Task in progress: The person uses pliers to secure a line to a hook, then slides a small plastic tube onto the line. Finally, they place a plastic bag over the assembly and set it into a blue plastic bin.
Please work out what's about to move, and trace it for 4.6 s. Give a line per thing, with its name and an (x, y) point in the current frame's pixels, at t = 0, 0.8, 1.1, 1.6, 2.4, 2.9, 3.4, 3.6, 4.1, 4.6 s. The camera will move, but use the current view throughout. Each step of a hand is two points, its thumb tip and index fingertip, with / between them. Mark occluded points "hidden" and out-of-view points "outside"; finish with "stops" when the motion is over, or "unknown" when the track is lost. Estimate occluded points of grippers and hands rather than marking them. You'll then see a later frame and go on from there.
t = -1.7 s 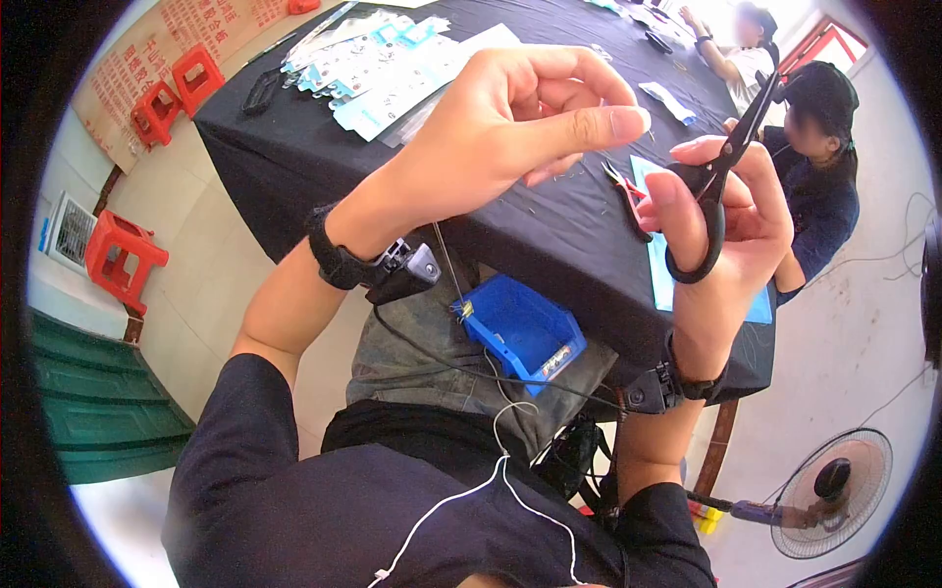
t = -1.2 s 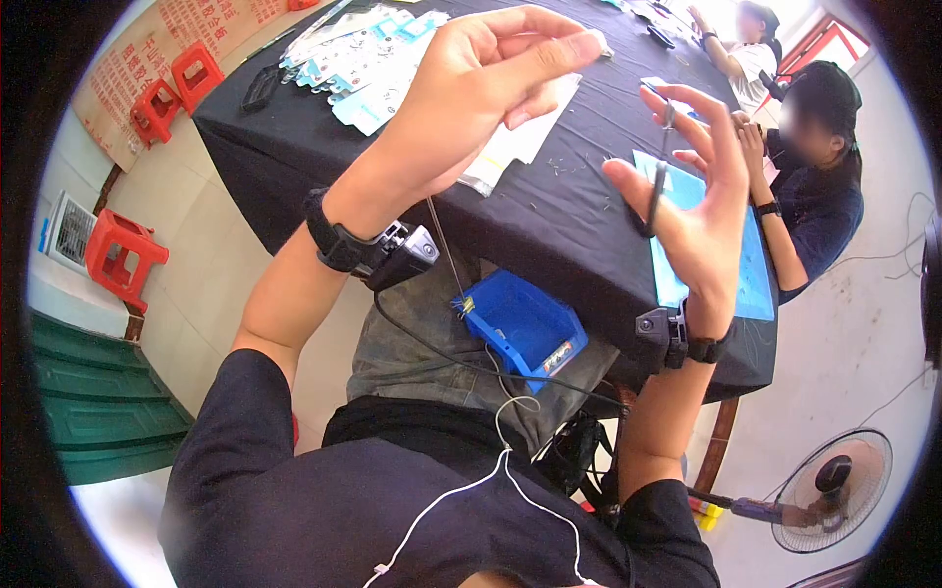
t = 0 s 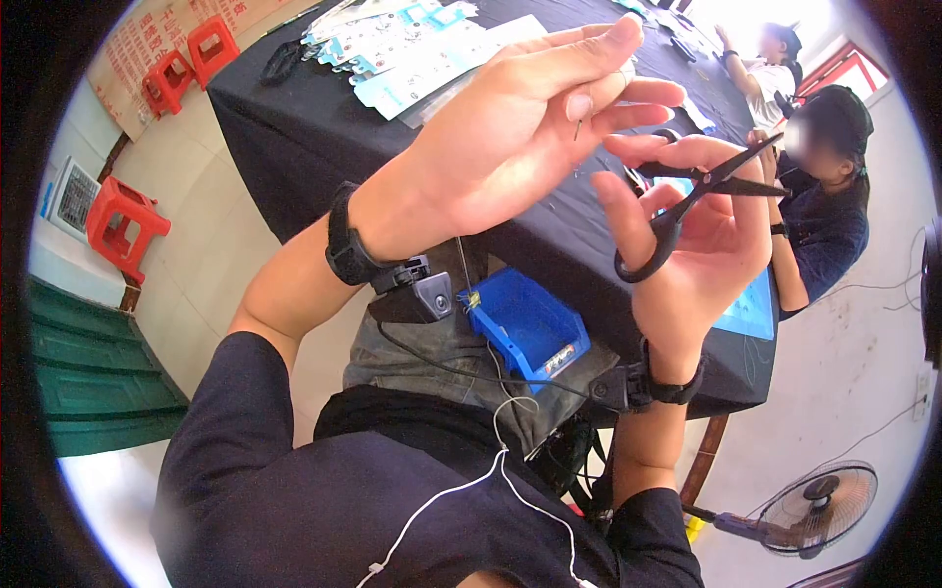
black scissors: (705, 182) (689, 212) (732, 203) (768, 188) (789, 185) (622, 178) (588, 178) (609, 198) stops
red-handled pliers: (642, 182) (642, 182) (642, 182) (642, 182) (642, 182) (642, 182) (642, 182) (642, 182) (665, 181) (776, 140)
small fishing hook with line: (578, 128) (612, 167) (645, 175) (678, 165) (698, 170) (682, 114) (661, 91) (660, 89) (668, 95) (684, 130)
left hand: (603, 8)/(592, 83) (647, 37)/(670, 86) (676, 78)/(679, 81) (675, 83)/(685, 75) (679, 163)/(691, 150) (653, 111)/(657, 101) (644, 88)/(643, 86) (648, 82)/(643, 87) (642, 95)/(639, 95) (643, 129)/(654, 116)
right hand: (601, 179)/(664, 142) (604, 189)/(670, 156) (644, 190)/(696, 153) (683, 180)/(721, 148) (707, 183)/(728, 153) (598, 200)/(643, 197) (594, 211)/(612, 204) (647, 196)/(671, 182) (655, 195)/(669, 195) (722, 152)/(718, 145)

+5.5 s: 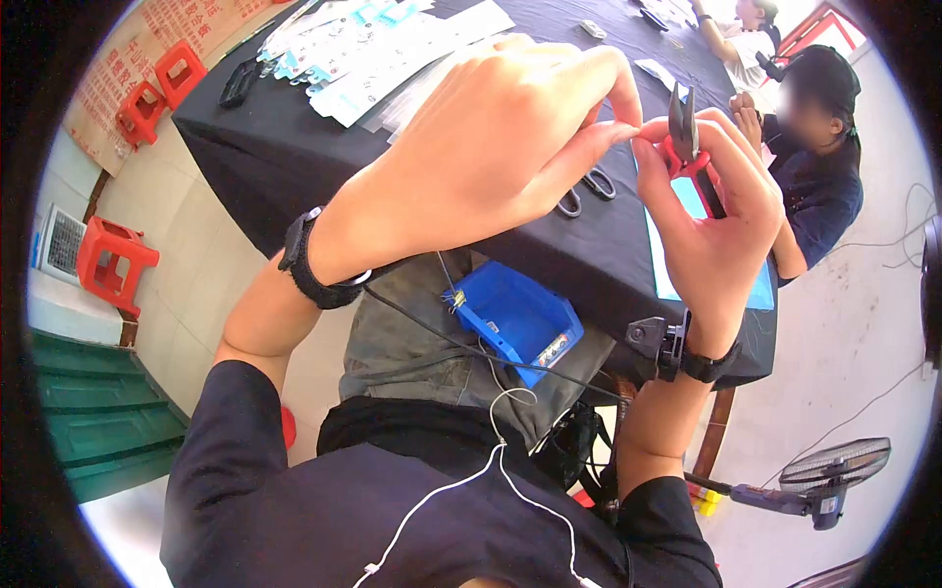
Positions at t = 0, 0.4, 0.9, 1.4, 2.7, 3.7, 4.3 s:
red-handled pliers: (686, 154) (642, 158) (613, 168) (641, 175) (594, 104) (592, 138) (644, 111)
small fishing hook with line: (639, 131) (641, 127) (644, 132) (642, 130) (653, 82) (675, 101) (680, 100)
left hand: (609, 133)/(614, 115) (607, 135)/(605, 117) (614, 143)/(608, 125) (611, 138)/(604, 119) (629, 69)/(629, 88) (650, 108)/(647, 105) (630, 180)/(553, 163)
right hand: (638, 151)/(654, 138) (636, 147)/(648, 136) (636, 149)/(649, 140) (640, 153)/(652, 138) (667, 131)/(677, 128) (623, 134)/(651, 136) (573, 192)/(623, 202)

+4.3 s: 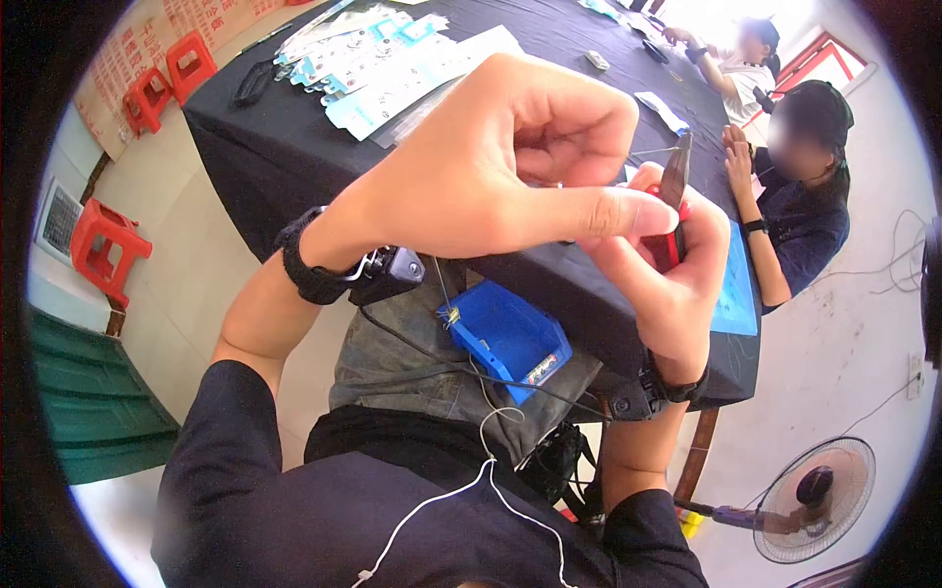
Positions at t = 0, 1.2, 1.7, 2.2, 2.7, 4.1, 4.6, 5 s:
red-handled pliers: (670, 203) (687, 198) (680, 199) (673, 212) (662, 226) (630, 235) (631, 242) (635, 228)
small fishing hook with line: (679, 147) (703, 129) (698, 126) (691, 132) (673, 149) (631, 150) (633, 156) (638, 139)
left hand: (632, 215)/(568, 197) (645, 126)/(703, 2) (649, 137)/(686, 43) (642, 171)/(669, 104) (643, 212)/(680, 137) (635, 221)/(619, 234) (632, 223)/(643, 235) (635, 212)/(665, 184)
right hand: (579, 223)/(622, 233) (620, 210)/(654, 235) (610, 213)/(649, 236) (596, 234)/(641, 253) (610, 309)/(652, 295) (620, 346)/(629, 284) (619, 340)/(646, 308) (602, 311)/(640, 295)

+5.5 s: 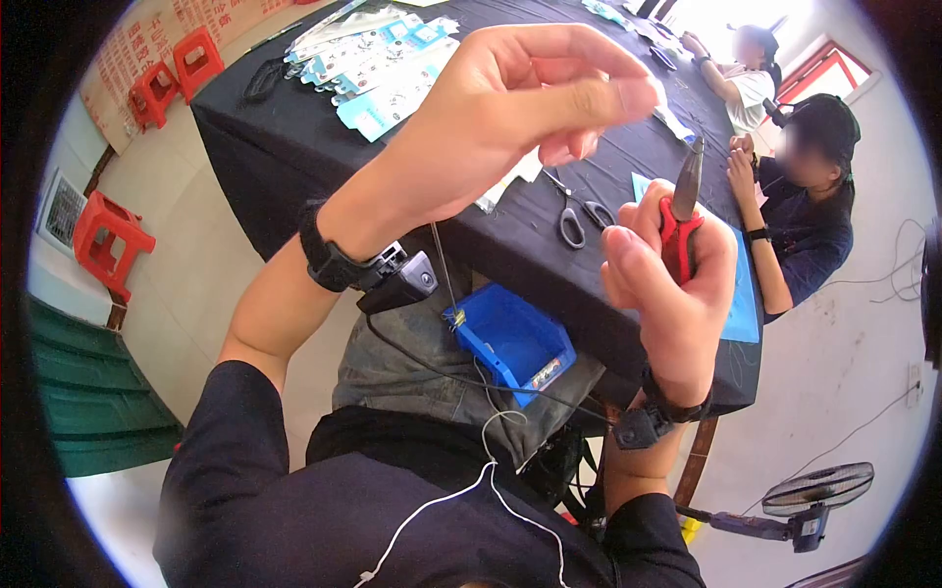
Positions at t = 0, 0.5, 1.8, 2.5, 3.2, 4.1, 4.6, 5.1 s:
red-handled pliers: (680, 216) (675, 217) (673, 233) (672, 233) (686, 237) stops
small fishing hook with line: (695, 141) (689, 144) (694, 161) (688, 161) (689, 180) (688, 196) (697, 183) (693, 171)
left hand: (631, 99)/(647, 95) (659, 184)/(636, 170) (634, 150)/(642, 161) (639, 154)/(632, 166) (657, 158)/(646, 203) (665, 170)/(644, 225) (652, 174)/(653, 183) (619, 171)/(652, 161)
right hand: (611, 232)/(647, 265) (618, 207)/(643, 216) (610, 236)/(629, 195) (610, 231)/(630, 197) (628, 206)/(665, 206) (645, 202)/(684, 206) (648, 191)/(678, 205) (654, 188)/(677, 208)

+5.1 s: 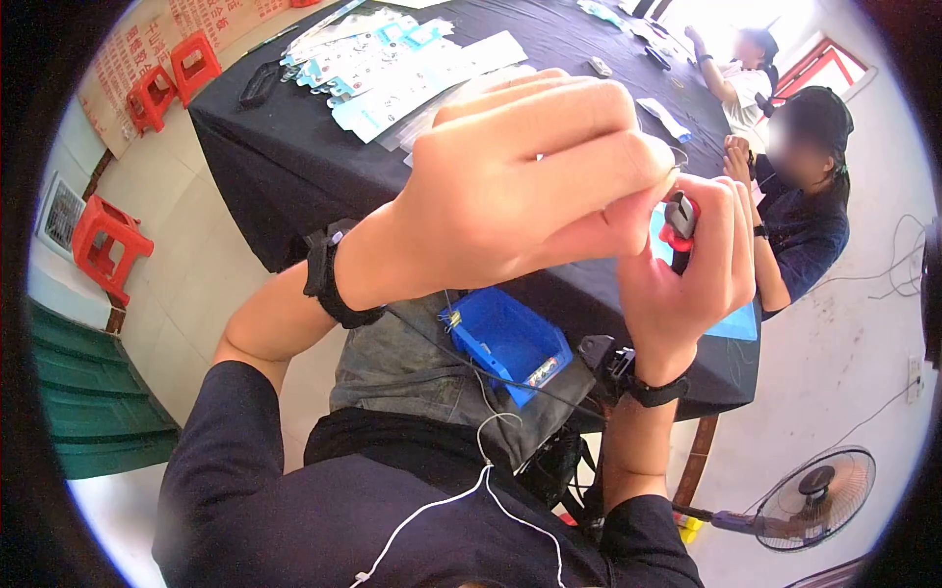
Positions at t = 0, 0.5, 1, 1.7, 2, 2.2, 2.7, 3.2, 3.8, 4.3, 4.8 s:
black scissors: (568, 232) (568, 232) (568, 232) (568, 232) (568, 232) (568, 232) (574, 210) (606, 188) (658, 83) (643, 33) (622, 31)
red-handled pliers: (679, 231) (729, 241) (761, 280) (744, 241) (639, 191) (619, 201) (630, 209) (649, 223) stops
small fishing hook with line: (680, 159) (679, 160) (675, 179) (661, 161) (632, 99) (625, 97) (614, 94) (605, 74) (643, 88) (672, 116) (671, 119)
left hand: (605, 161)/(638, 150) (621, 191)/(636, 168) (609, 196)/(641, 179) (604, 157)/(635, 146) (604, 117)/(615, 107) (606, 110)/(605, 108) (602, 113)/(591, 111) (585, 88)/(585, 86) (590, 113)/(620, 95) (604, 147)/(642, 124) (606, 149)/(633, 130)
right hand: (643, 181)/(666, 198) (646, 194)/(682, 181) (657, 194)/(692, 180) (670, 190)/(690, 179) (635, 197)/(646, 185) (618, 206)/(628, 192) (573, 227)/(584, 206) (602, 211)/(624, 182) (593, 192)/(666, 111) (590, 199)/(657, 122) (569, 197)/(658, 121)

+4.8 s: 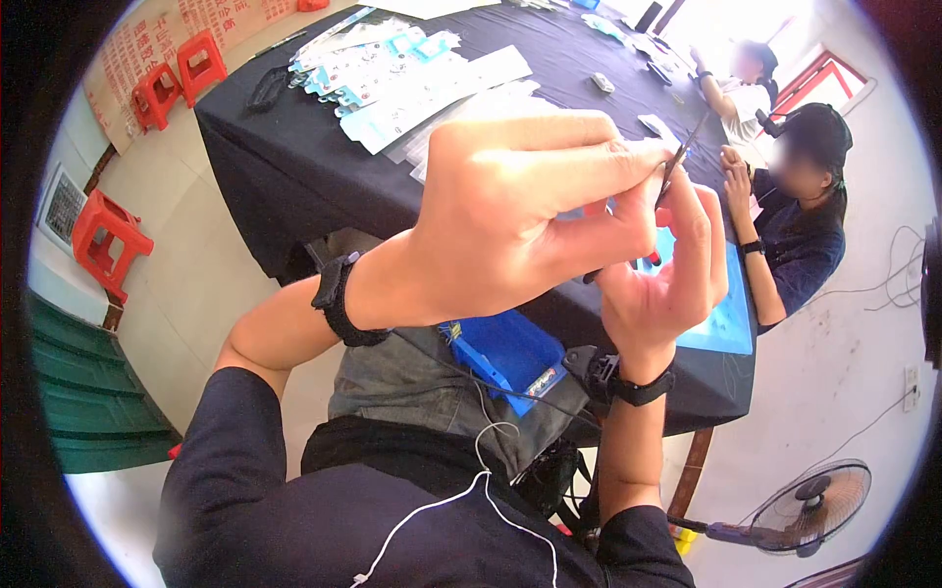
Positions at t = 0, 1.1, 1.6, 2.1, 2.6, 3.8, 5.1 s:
black scissors: (670, 173) (665, 170) (669, 176) (672, 180) (669, 180) (692, 195) (577, 217)
left hand: (613, 177)/(639, 160) (597, 177)/(628, 158) (600, 184)/(635, 162) (599, 190)/(633, 169) (607, 189)/(637, 167) (595, 167)/(632, 149) outside/(510, 29)
right hand: (576, 220)/(662, 149) (557, 245)/(658, 154) (561, 253)/(660, 163) (571, 258)/(656, 171) (570, 251)/(657, 170) (607, 211)/(669, 168) (597, 206)/(591, 193)

